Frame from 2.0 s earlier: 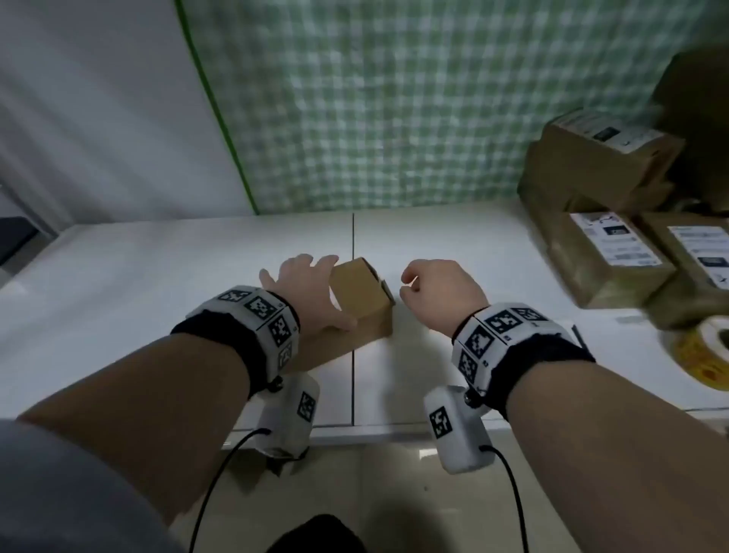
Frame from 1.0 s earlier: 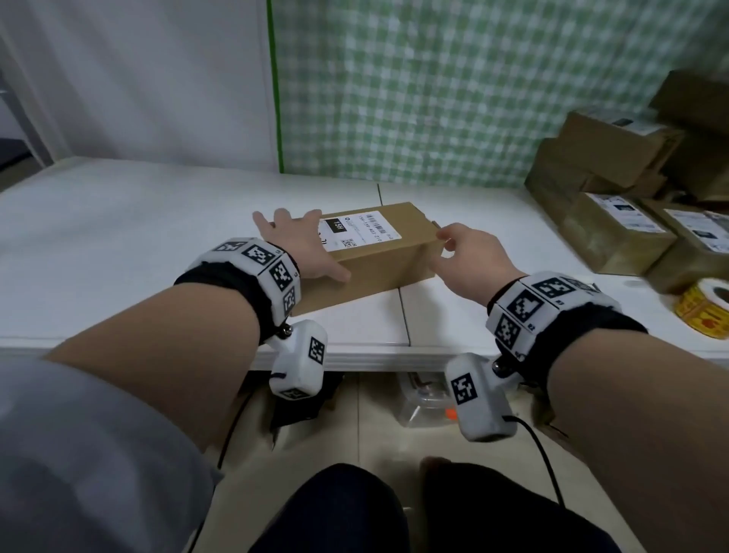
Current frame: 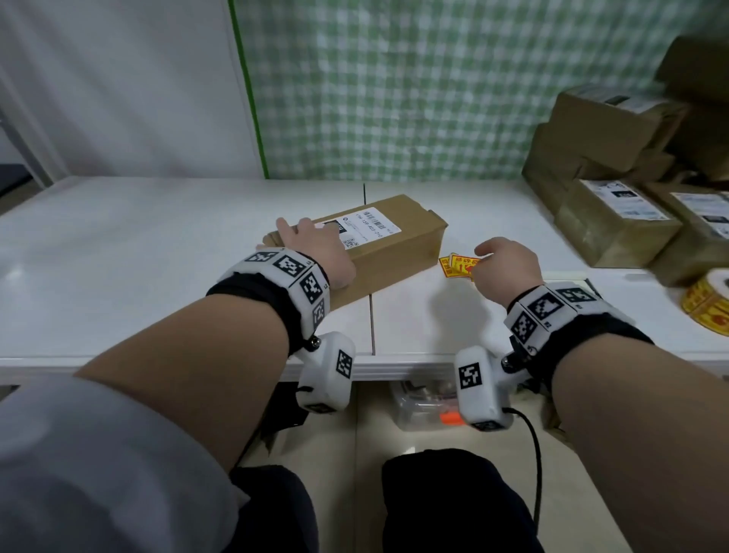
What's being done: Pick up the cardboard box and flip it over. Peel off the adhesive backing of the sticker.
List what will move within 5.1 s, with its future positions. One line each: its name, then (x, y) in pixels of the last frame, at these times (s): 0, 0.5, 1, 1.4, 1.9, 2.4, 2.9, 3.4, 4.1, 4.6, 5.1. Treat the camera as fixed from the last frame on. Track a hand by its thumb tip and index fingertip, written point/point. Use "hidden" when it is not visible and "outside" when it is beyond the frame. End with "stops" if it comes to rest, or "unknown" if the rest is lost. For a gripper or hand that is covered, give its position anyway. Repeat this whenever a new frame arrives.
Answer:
long brown cardboard box with shipping label: (360, 246) (351, 240) (339, 235) (336, 229) stops
yellow and red fragile sticker: (464, 266) (465, 263) (461, 259) (445, 252) (416, 245) (408, 268) (415, 271) (423, 262) (426, 240) (426, 252) (434, 233)
left hand: (343, 274)/(334, 235) (409, 252)/(397, 223) (386, 246)/(391, 222) (430, 230)/(427, 236) (404, 236)/(408, 244) (414, 246)/(417, 256) (419, 251)/(424, 256) (423, 252)/(422, 254) (420, 240)/(422, 238) (435, 226)/(433, 239) (422, 223)/(430, 235)
right hand: (486, 267)/(476, 249) (466, 265)/(480, 243) (471, 252)/(465, 252) (450, 242)/(449, 244) (417, 235)/(438, 216) (417, 250)/(418, 262) (430, 256)/(431, 268) (437, 248)/(433, 261) (428, 234)/(430, 260) (433, 233)/(438, 244) (443, 232)/(448, 238)

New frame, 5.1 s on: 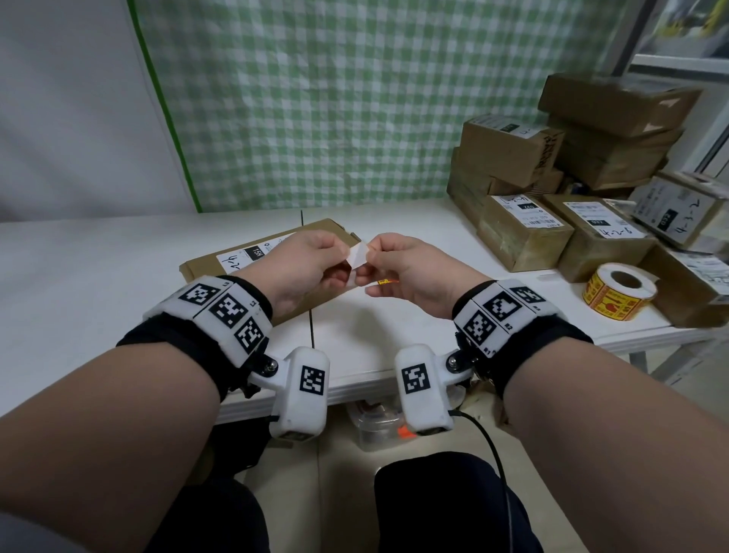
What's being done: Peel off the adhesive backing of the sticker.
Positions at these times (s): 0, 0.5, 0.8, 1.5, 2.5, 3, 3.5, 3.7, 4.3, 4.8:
yellow and red fragile sticker: (358, 258) (365, 271) (375, 274) (372, 269) (366, 249) (371, 256) (372, 252) (373, 251) (363, 255) (355, 248)
left hand: (347, 249)/(353, 260) (371, 237)/(369, 259) (378, 246)/(371, 260) (366, 264)/(370, 267) (356, 240)/(365, 235) (368, 226)/(380, 247) (361, 237)/(368, 240) (360, 236)/(366, 240) (364, 221)/(367, 259) (354, 251)/(374, 254)
right hand: (366, 256)/(368, 262) (362, 252)/(368, 266) (362, 250)/(373, 260) (369, 253)/(383, 268) (377, 241)/(378, 254) (367, 240)/(383, 261) (380, 233)/(381, 247) (388, 232)/(384, 245) (369, 257)/(387, 267) (362, 243)/(380, 258)

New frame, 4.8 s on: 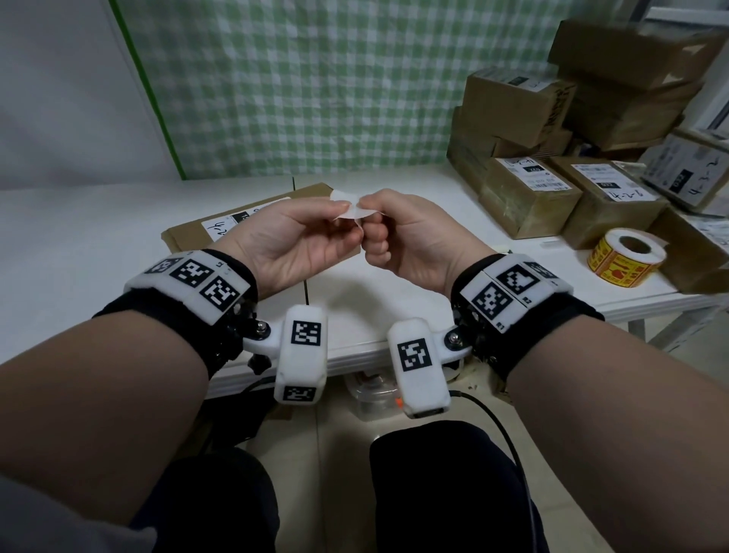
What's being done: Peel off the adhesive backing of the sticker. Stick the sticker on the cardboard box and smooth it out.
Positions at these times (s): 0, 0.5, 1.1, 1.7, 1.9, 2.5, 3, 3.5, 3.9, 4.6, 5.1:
long brown cardboard box with shipping label: (246, 225) (246, 225) (246, 225) (246, 225) (246, 225) (246, 225) (246, 225) (246, 225) (246, 225) (246, 225) (262, 236)
yellow and red fragile sticker: (352, 208) (347, 215) (358, 228) (361, 219) (363, 220) (351, 210) (349, 223) (349, 246) (342, 250) (330, 257) (323, 261)
white sticker backing paper: hidden (377, 220) (377, 213) (386, 221) (389, 223) (400, 220) hidden hidden hidden hidden hidden
left hand: (351, 211)/(374, 213) (346, 221)/(367, 211) (356, 191)/(377, 214) (358, 201)/(381, 199) (359, 202)/(383, 204) (342, 197)/(356, 199) (353, 224)/(346, 223) (347, 236)/(350, 235) (324, 243)/(337, 226) (315, 240)/(327, 224) (309, 219)/(294, 216)
right hand: (360, 203)/(380, 218) (361, 199)/(366, 217) (350, 202)/(373, 226) (378, 195)/(378, 210) (380, 197)/(379, 209) (402, 204)/(398, 216) (417, 253)/(411, 251) (373, 216)/(371, 242) (359, 253)/(356, 248) (338, 255)/(343, 253) (323, 252)/(328, 253)

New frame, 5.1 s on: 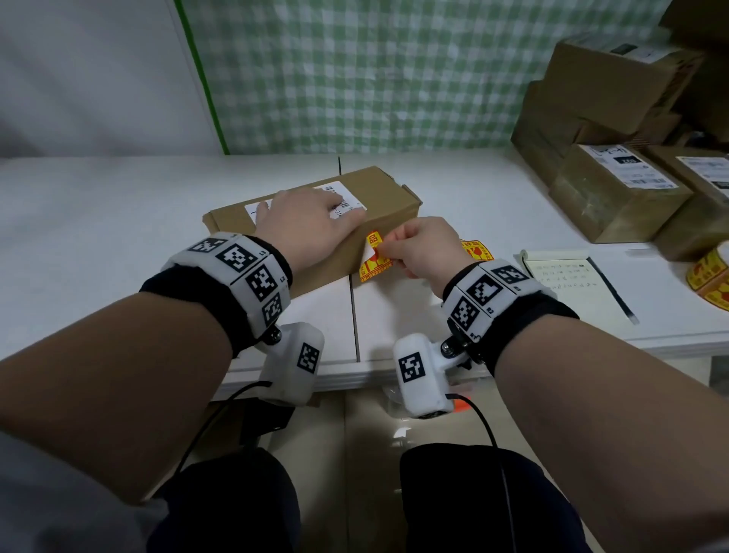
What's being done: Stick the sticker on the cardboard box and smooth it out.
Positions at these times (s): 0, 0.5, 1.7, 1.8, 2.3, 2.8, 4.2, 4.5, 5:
long brown cardboard box with shipping label: (314, 230) (313, 229) (322, 230) (321, 229) (304, 222) (296, 217) (289, 198) (293, 193) (284, 194)
yellow and red fragile sticker: (374, 258) (363, 255) (358, 251) (357, 247) (349, 223) (341, 212) (329, 195) (312, 185) (322, 193)
left hand: (363, 210)/(344, 203) (369, 243)/(343, 207) (330, 244)/(313, 191) (329, 236)/(313, 193) (324, 208)/(312, 187) (327, 178)/(314, 194) (308, 165)/(298, 183) (302, 155)/(287, 187) (298, 151)/(290, 180)
right hand: (374, 247)/(381, 250) (364, 244)/(375, 246) (366, 209)/(407, 170) (365, 209)/(405, 170) (327, 204)/(384, 167) (332, 181)/(376, 158) (343, 139)/(356, 104) (315, 148)/(323, 109) (332, 142)/(341, 111)

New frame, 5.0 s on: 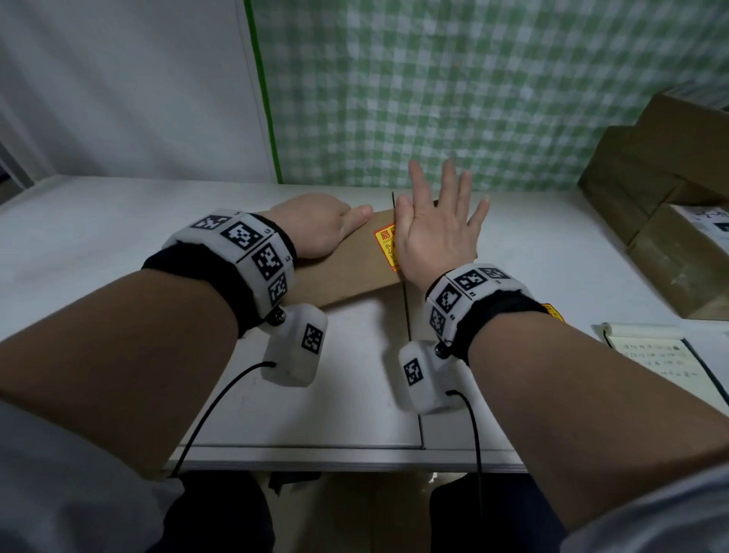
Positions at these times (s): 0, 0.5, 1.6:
long brown cardboard box with shipping label: (359, 258) (365, 251) (385, 181)
yellow and red fragile sticker: (388, 246) (401, 241) (415, 174)
left hand: (371, 205)/(353, 228) (380, 221)/(368, 207) (363, 206)/(369, 144)
right hand: (407, 195)/(416, 161) (428, 196)/(457, 193) (434, 206)/(432, 147)

